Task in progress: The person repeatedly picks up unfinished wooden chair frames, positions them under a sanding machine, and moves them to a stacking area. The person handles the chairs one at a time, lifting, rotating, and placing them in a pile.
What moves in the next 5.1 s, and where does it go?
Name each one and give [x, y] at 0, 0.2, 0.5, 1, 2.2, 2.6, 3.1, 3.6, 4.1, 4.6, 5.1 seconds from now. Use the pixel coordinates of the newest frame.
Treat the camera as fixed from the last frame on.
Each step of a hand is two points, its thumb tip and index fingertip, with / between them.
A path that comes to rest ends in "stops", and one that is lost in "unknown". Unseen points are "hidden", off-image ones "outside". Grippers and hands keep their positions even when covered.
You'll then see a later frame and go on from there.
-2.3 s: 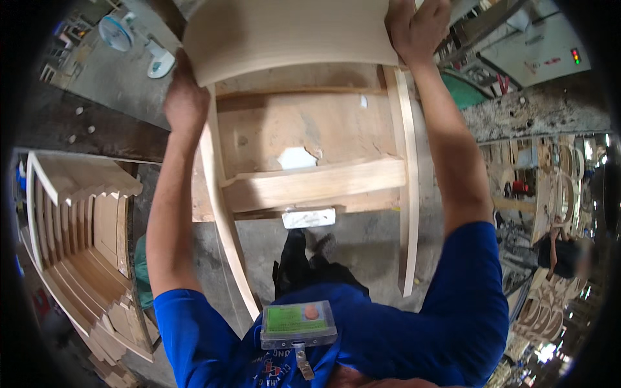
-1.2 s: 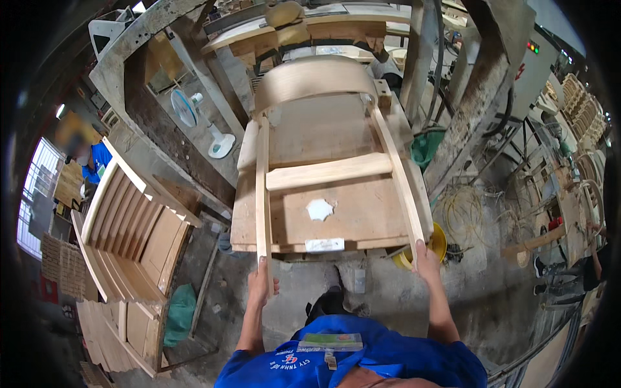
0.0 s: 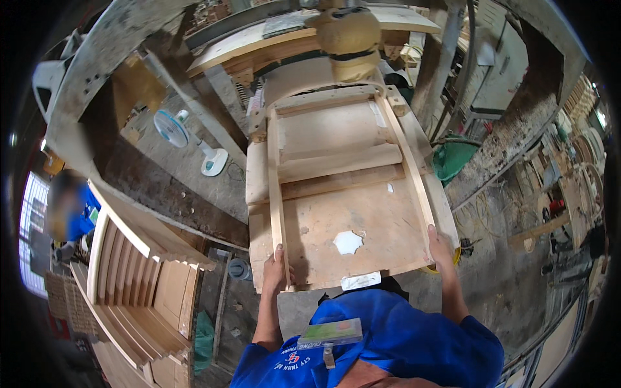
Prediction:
left hand: [279, 245]/[289, 256] [279, 245]/[289, 257] [279, 245]/[288, 258] [279, 246]/[288, 256] [277, 244]/[287, 257] [280, 245]/[288, 257] [280, 246]/[287, 258] [278, 245]/[285, 258] [266, 248]/[290, 260] stops

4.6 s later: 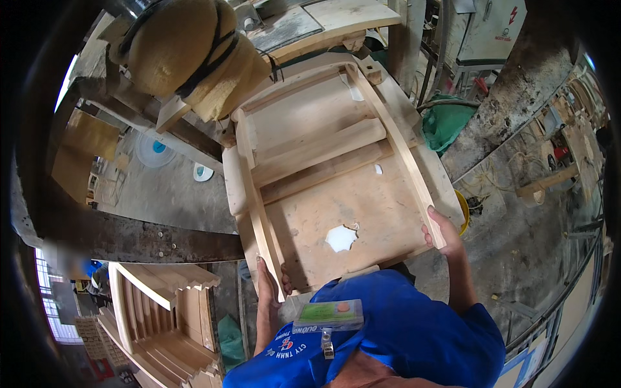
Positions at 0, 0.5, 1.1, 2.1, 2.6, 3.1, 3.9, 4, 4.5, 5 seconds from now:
wooden chair frame with curved backrest: [318, 151] [318, 153] [315, 159] [335, 190] [337, 214] [337, 216] [446, 306] [473, 307] [575, 236] [582, 208]
left hand: [256, 259]/[283, 270] [258, 259]/[286, 269] [255, 263]/[281, 269] [245, 302]/[272, 307] [250, 260]/[264, 272] [257, 228]/[259, 235] [356, 324]/[349, 321] [397, 322]/[389, 316] [538, 246]/[535, 228] [553, 194]/[548, 184]
right hand: [432, 207]/[424, 220] [432, 206]/[425, 218] [431, 210]/[421, 223] [428, 274]/[424, 278] [410, 289]/[418, 281] [407, 267]/[415, 261] [484, 338]/[487, 334] [491, 341]/[494, 336] [542, 316]/[537, 316] [565, 283]/[558, 288]

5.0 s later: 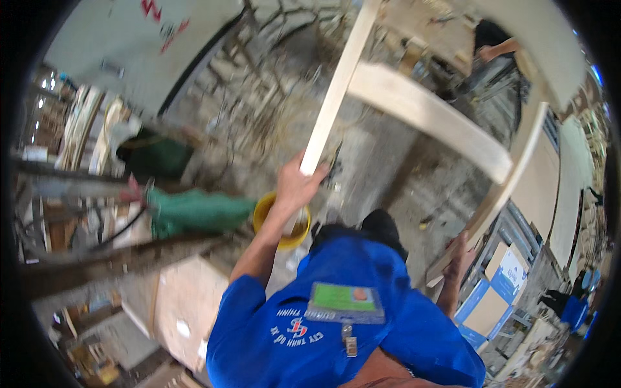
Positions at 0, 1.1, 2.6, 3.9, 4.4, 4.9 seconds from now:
wooden chair frame with curved backrest: [430, 118] [427, 11] hidden hidden hidden hidden
left hand: [325, 167]/[316, 155] [374, 16]/[368, 20] [411, 276]/[419, 274] [296, 387]/[302, 384] outside outside
right hand: [465, 231]/[460, 234] [461, 65]/[461, 73] [337, 225]/[326, 219] [244, 354]/[246, 353] [248, 362]/[249, 356] outside

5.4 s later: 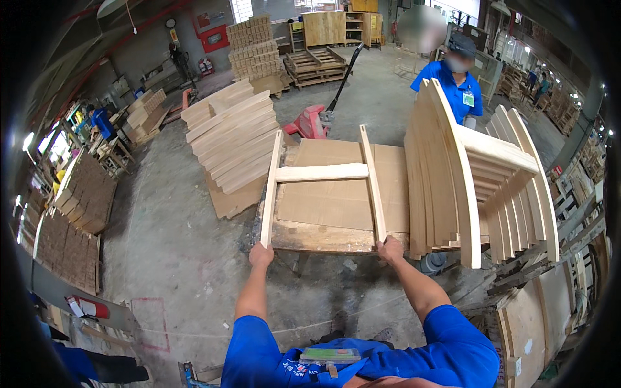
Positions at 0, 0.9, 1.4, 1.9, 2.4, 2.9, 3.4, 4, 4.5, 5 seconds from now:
H-shaped wooden chair frame: [322, 173] [323, 229] [337, 263] [476, 366] [525, 357] stops
left hand: [274, 242]/[263, 242] [281, 290]/[280, 293] [294, 308]/[297, 310] [413, 367]/[409, 363] [494, 345]/[489, 345] [501, 339]/[497, 333] outside unknown
right hand: [378, 241]/[388, 241] [390, 288]/[401, 284] [444, 352]/[459, 343] outside outside outside unknown

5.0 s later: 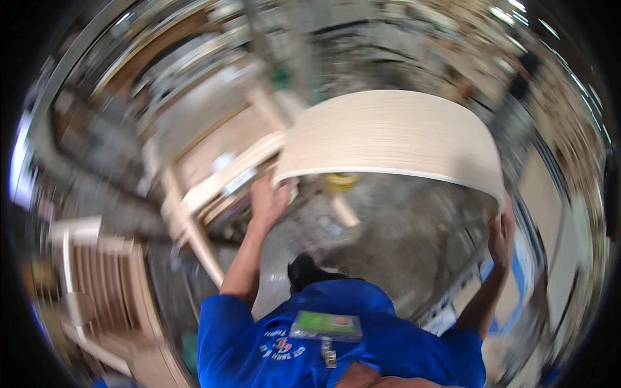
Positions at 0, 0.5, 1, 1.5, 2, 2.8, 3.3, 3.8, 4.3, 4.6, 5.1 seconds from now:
H-shaped wooden chair frame: [233, 175] [233, 175] [233, 175] [233, 175] [230, 180] [234, 184] [230, 180] [235, 178] [219, 146] [205, 128] [195, 119]
curved wooden backrest panel: [393, 134] [196, 105] [189, 108] [192, 114] [199, 120] [203, 125] [193, 108] [185, 103] [170, 80] [167, 72] [162, 70]
left hand: [285, 181]/[281, 169] [160, 177]/[154, 170] [150, 154]/[145, 154] [149, 153]/[144, 156] [152, 157]/[144, 160] [149, 157]/[143, 159] [152, 151]/[147, 152] [170, 196]/[161, 199] [204, 245]/[221, 254] [185, 216]/[200, 226] [173, 195]/[186, 202]
right hand: [493, 204]/[492, 185] [288, 82]/[286, 74] [245, 67]/[245, 57] [241, 68]/[241, 62] [247, 76]/[247, 66] [248, 79]/[248, 69] [247, 33]/[236, 31] [290, 122]/[294, 113] [321, 150]/[324, 160] [300, 131]/[302, 138] [279, 124]/[283, 127]

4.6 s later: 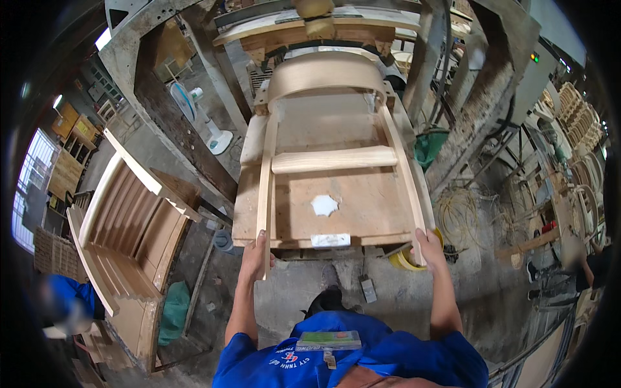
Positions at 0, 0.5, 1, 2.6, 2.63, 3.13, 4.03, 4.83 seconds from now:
H-shaped wooden chair frame: [334, 159] [327, 137] [330, 137] stops
left hand: [263, 231]/[270, 244] [262, 198]/[270, 211] [264, 198]/[270, 211] [264, 199]/[271, 213] [264, 199]/[271, 213] [266, 207]/[273, 218] [259, 207]/[268, 221] [260, 205]/[270, 220]
right hand: [418, 229]/[414, 232] [404, 205]/[404, 206] [404, 204]/[407, 204] [404, 204]/[410, 207] [405, 204]/[410, 207] [405, 208]/[411, 206] [399, 205]/[403, 207] [404, 209]/[402, 218]

